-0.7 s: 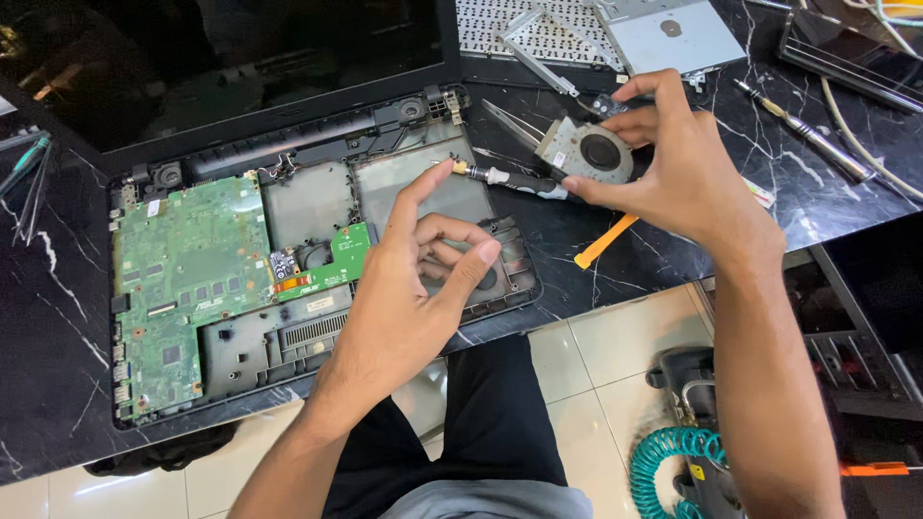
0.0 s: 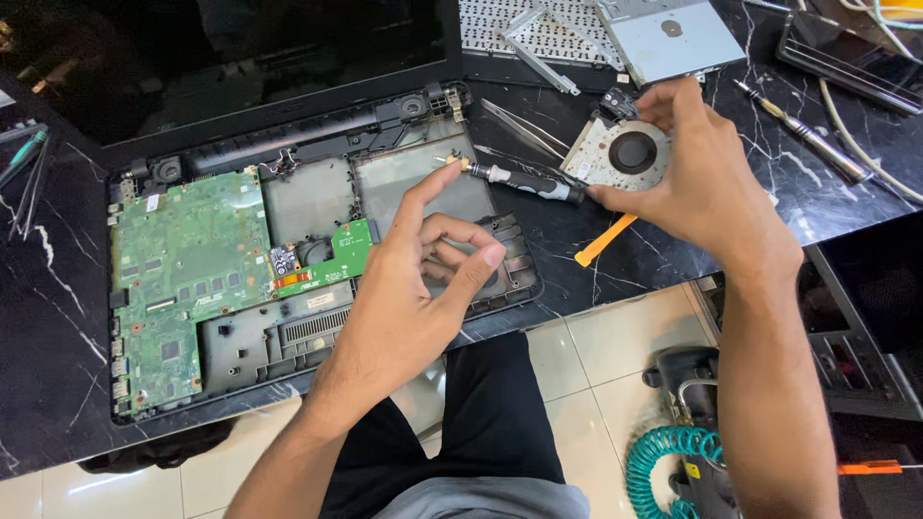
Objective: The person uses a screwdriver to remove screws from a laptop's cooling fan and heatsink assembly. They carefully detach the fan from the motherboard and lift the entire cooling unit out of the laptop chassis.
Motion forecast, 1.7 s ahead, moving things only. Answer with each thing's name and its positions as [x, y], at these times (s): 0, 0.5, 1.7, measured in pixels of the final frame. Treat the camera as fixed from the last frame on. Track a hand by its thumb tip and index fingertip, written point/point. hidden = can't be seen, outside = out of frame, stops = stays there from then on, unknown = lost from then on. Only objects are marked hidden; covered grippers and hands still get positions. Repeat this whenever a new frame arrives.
silver laptop cooling fan: [619, 153] [616, 169] [588, 159]
left hand: [496, 250]/[464, 165] [496, 251]/[468, 169] [485, 262]/[472, 191]
right hand: [597, 197]/[644, 113] [595, 210]/[640, 120] [574, 196]/[574, 160]

